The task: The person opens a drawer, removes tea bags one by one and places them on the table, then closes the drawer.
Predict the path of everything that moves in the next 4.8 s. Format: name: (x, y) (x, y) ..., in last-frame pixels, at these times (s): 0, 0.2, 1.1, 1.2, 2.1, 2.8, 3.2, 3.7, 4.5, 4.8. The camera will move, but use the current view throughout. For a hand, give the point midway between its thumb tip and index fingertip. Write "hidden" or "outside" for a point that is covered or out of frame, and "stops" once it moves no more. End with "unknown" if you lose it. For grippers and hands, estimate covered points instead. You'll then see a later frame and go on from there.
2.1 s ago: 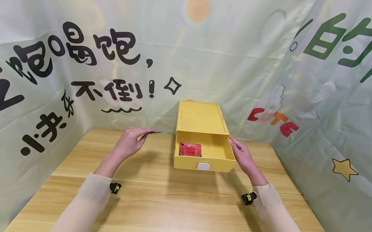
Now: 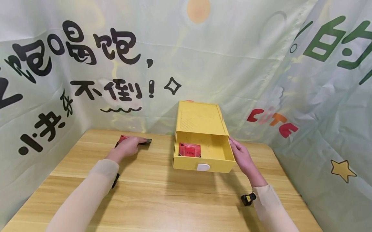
left hand: (144, 143) (145, 144) (145, 147) (145, 148) (148, 138) (161, 134) (176, 138) (190, 143) (198, 151) (196, 155)

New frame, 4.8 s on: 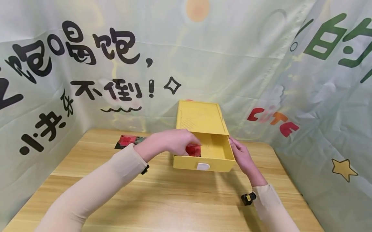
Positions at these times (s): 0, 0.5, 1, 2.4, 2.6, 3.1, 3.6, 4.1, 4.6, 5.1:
red and black tea bag: (193, 150) (193, 150) (194, 149) (195, 145) (195, 144) (190, 137) (181, 130) (168, 121) (155, 117) (154, 123)
left hand: (196, 154) (194, 153) (192, 153) (199, 146) (198, 145) (193, 138) (183, 132) (167, 122) (157, 119) (157, 123)

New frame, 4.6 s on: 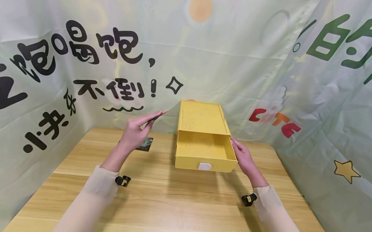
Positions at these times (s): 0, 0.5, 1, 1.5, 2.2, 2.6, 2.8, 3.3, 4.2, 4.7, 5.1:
red and black tea bag: (157, 117) (156, 123) (155, 127) (159, 132) (161, 138) (161, 141) (162, 144) stops
left hand: (160, 118) (159, 123) (160, 127) (162, 132) (166, 139) (165, 140) (164, 142) (164, 144) (168, 151) stops

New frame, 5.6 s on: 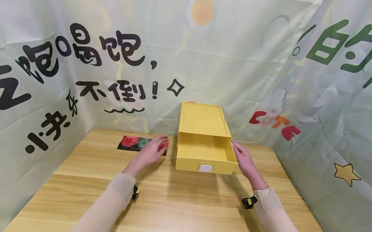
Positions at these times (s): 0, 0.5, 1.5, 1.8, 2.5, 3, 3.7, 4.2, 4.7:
left hand: (171, 144) (168, 140) (181, 153) (192, 164) (210, 171) (211, 169) stops

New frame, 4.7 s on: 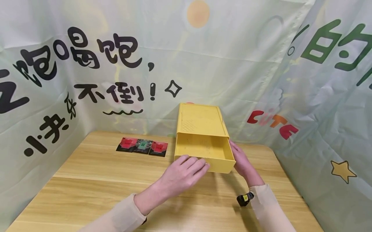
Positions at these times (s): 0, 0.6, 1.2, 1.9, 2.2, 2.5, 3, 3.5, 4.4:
yellow drawer with white handle: (204, 157) (204, 154) (204, 151) (204, 148) (203, 146) (203, 145) (203, 143) stops
left hand: (208, 167) (208, 163) (207, 158) (207, 153) (207, 151) (207, 149) (206, 146) (206, 143) (206, 149)

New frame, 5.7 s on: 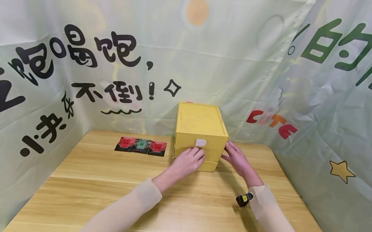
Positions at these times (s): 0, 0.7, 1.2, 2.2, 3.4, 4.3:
yellow drawer with white handle: (199, 155) (199, 157) (199, 159) (199, 162) (200, 168) (200, 168)
left hand: (205, 156) (204, 158) (205, 161) (205, 171) (207, 181) (208, 184)

